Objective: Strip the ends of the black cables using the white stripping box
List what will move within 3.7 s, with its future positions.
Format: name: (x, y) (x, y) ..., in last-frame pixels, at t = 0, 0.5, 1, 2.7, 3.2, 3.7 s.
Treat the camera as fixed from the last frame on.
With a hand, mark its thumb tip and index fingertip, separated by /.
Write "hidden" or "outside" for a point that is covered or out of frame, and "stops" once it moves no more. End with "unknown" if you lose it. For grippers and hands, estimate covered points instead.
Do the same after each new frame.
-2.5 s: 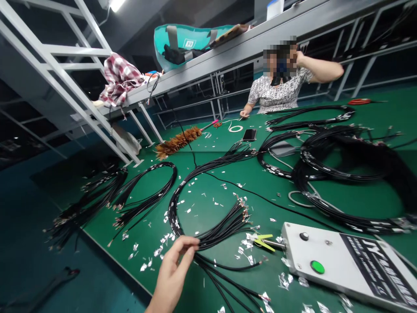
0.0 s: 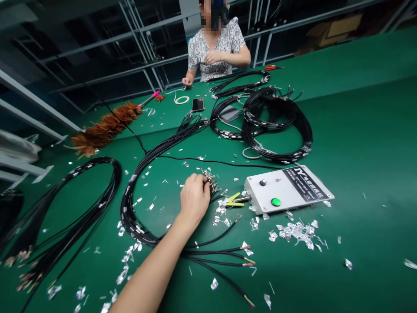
single black cable: hidden (194, 192) (194, 198) (236, 241) (233, 239) (231, 237)
left hand: (206, 184)/(208, 185) (200, 193)/(201, 195) (198, 198)/(201, 200) (236, 237)/(240, 250) unknown

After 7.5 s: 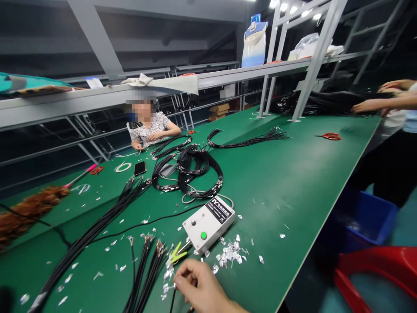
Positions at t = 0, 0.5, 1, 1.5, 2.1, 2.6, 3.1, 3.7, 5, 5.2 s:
single black cable: (175, 291) (174, 299) (175, 292) (173, 291) (176, 290) (174, 294) (176, 293) (177, 293) (177, 284) (177, 279)
right hand: (170, 281)/(176, 284) (169, 284)/(176, 290) (175, 280)/(175, 275) (175, 282)/(177, 289) (171, 291)/(179, 299) (173, 291)/(180, 304) (173, 292)/(181, 297) (176, 299)/(183, 300) (176, 282)/(182, 291) (178, 280)/(183, 294)

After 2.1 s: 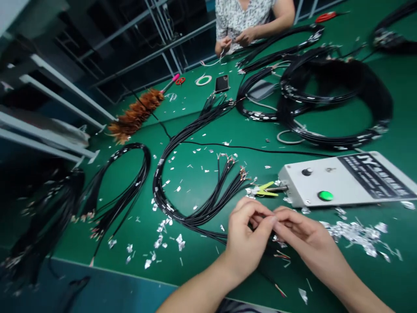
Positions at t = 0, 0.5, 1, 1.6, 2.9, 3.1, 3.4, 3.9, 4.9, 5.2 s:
single black cable: (270, 220) (264, 220) (269, 221) (268, 222) (273, 216) (274, 213) (267, 214) (266, 215) (261, 214) (238, 191)
left hand: (273, 216)/(276, 221) (263, 217)/(262, 222) (264, 220)/(268, 224) (268, 224)/(273, 228) (276, 219)/(278, 212) (279, 211)/(276, 214) (269, 210)/(263, 216) (268, 213)/(266, 212) (258, 209)/(261, 216) (239, 189)/(239, 194)
right hand: (270, 221)/(270, 228) (268, 220)/(269, 230) (271, 222)/(271, 226) (269, 227)/(270, 228) (277, 217)/(277, 225) (276, 215)/(278, 228) (278, 214)/(272, 221) (274, 217)/(269, 221) (269, 212)/(270, 218) (270, 193)/(269, 184)

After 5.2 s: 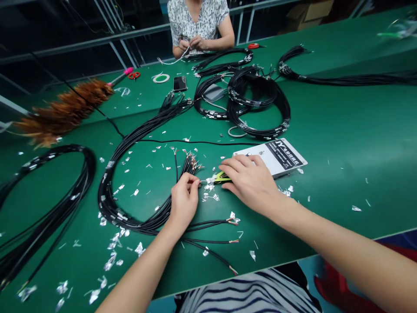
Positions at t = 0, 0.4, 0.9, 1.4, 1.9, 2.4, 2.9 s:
single black cable: (197, 183) (205, 181) (208, 179) (207, 180) (206, 180) (194, 185) (167, 165)
single black cable: (218, 222) (218, 222) (218, 222) (218, 222) (218, 222) (218, 222) (217, 231)
left hand: (198, 181)/(199, 185) (205, 181)/(206, 186) (208, 180)/(209, 185) (208, 179)/(208, 183) (207, 180)/(207, 184) (198, 184)/(194, 177) (173, 175)/(173, 174)
right hand: (224, 180)/(222, 172) (226, 172)/(228, 176) (227, 173)/(227, 175) (226, 175)/(225, 172) (269, 186)/(266, 190) (248, 220)/(239, 218) (233, 232)/(220, 238)

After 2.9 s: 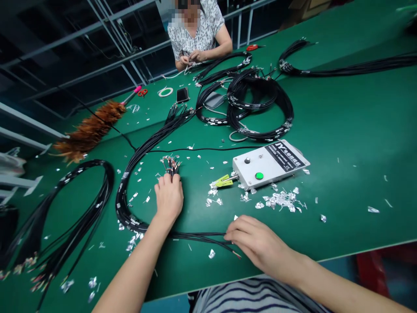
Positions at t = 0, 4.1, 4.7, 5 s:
curved bundle of black cables: (123, 183) (132, 183) stops
single black cable: (220, 235) (219, 213) (217, 216) (220, 215)
left hand: (179, 182)/(179, 181) (218, 214)/(214, 208) (216, 215)/(215, 211) (220, 215)/(221, 215)
right hand: (235, 236)/(223, 241) (217, 216)/(218, 216) (217, 216)/(218, 217) (215, 218)/(222, 221)

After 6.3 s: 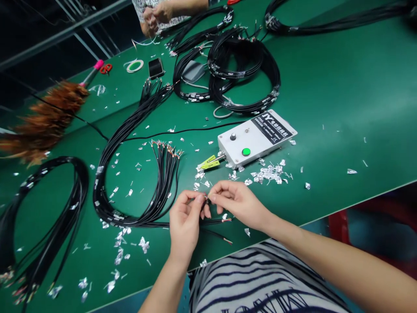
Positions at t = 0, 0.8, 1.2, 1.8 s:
single black cable: (206, 198) (206, 197) (208, 196) (207, 186)
right hand: (206, 197)/(211, 201) (204, 199)/(205, 201) (213, 193)/(212, 200) (211, 179)/(215, 182)

